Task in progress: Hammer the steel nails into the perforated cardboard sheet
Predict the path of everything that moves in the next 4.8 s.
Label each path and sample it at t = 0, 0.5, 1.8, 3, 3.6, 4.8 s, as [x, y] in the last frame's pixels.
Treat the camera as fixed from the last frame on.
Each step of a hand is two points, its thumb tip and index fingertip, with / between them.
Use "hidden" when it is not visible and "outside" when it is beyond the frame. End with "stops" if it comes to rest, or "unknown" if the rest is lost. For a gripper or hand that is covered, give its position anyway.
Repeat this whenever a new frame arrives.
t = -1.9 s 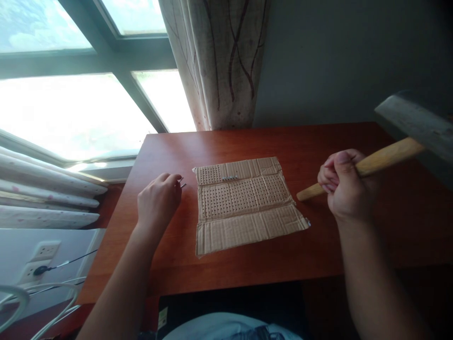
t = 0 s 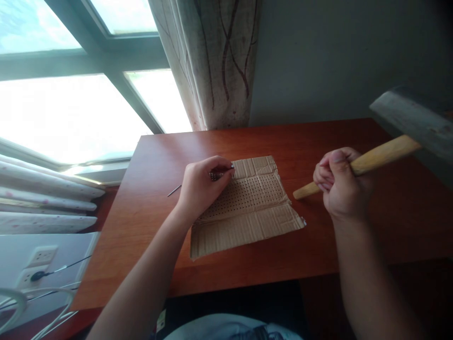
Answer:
wooden-handled hammer: [367, 161] [366, 161] [277, 166] [275, 169] [281, 170] [269, 171]
left hand: [230, 172]/[230, 172] [231, 172]/[232, 173] [232, 173]/[234, 174] [231, 176]/[234, 175] [231, 190]/[229, 174] [232, 191]/[228, 176]
right hand: [332, 151]/[328, 169] [332, 152]/[326, 168] [267, 171]/[287, 181] [267, 176]/[285, 186] [275, 176]/[290, 185] [262, 177]/[276, 186]

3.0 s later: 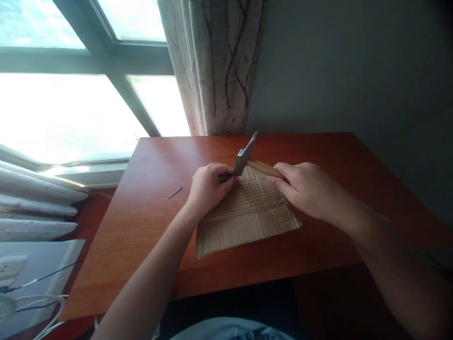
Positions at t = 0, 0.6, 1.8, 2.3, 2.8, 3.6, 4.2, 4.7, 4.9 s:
wooden-handled hammer: [276, 173] [281, 174] [270, 175] [280, 170] [362, 163] [342, 170] stops
steel nail: [174, 193] [174, 193] [174, 193] [174, 193] [174, 193] [180, 191] [184, 165] [239, 170] [238, 170]
left hand: [235, 179]/[237, 178] [235, 191]/[232, 177] [235, 193]/[231, 179] [234, 193]/[230, 178] [180, 169]/[177, 160] [176, 193]/[176, 197] [193, 172]/[185, 169] [237, 173]/[237, 173] [238, 174]/[237, 174]
right hand: [269, 179]/[285, 188] [276, 179]/[289, 188] [264, 180]/[277, 188] [273, 177]/[286, 187] [334, 150]/[332, 176] [317, 162]/[316, 180] [322, 163]/[318, 182] stops

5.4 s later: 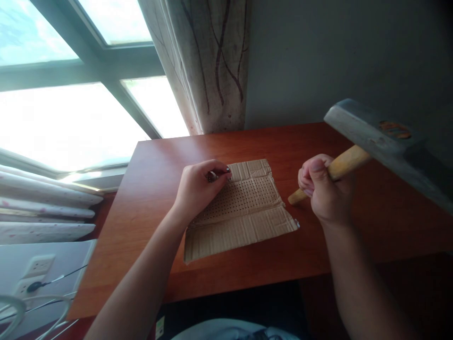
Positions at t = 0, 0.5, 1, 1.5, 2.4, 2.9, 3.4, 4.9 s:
wooden-handled hammer: [340, 166] [337, 167] [333, 167] [300, 167] [271, 168] [271, 170] [272, 171] [267, 169]
steel nail: [229, 171] [229, 172] [229, 172] [229, 174] [227, 175] [227, 176] [228, 177] [227, 181]
left hand: [227, 175]/[229, 175] [227, 176]/[228, 174] [228, 176]/[228, 175] [229, 177]/[229, 176] [228, 177]/[230, 178] [229, 177]/[230, 178] [231, 179]/[232, 177] [231, 197]/[223, 178]
right hand: [313, 161]/[309, 180] [310, 161]/[307, 181] [307, 162]/[305, 181] [277, 171]/[284, 179] [261, 173]/[284, 185] [262, 178]/[282, 189] [266, 177]/[281, 186] [261, 176]/[278, 186]

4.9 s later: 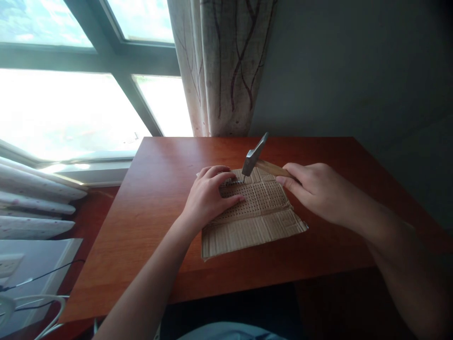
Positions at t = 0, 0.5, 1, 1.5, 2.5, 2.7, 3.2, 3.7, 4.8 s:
wooden-handled hammer: [285, 174] [284, 174] [280, 177] [280, 178] [301, 197] [295, 192] [290, 190] [293, 195] [293, 195]
perforated cardboard sheet: [248, 207] [248, 207] [248, 207] [248, 207] [248, 207] [248, 207] [248, 207] [248, 207] [266, 197]
left hand: [244, 198]/[237, 180] [243, 198]/[237, 179] [244, 198]/[237, 180] [243, 198]/[237, 180] [243, 197]/[236, 180] [243, 198]/[236, 179] [240, 193]/[236, 178] [200, 177]/[191, 164] [239, 192]/[241, 188]
right hand: [279, 179]/[293, 190] [277, 178]/[291, 190] [274, 180]/[285, 191] [273, 181]/[285, 193] [291, 183]/[296, 182] [286, 181]/[292, 181] [282, 180]/[285, 179] [292, 180]/[282, 181] [293, 187]/[276, 194]

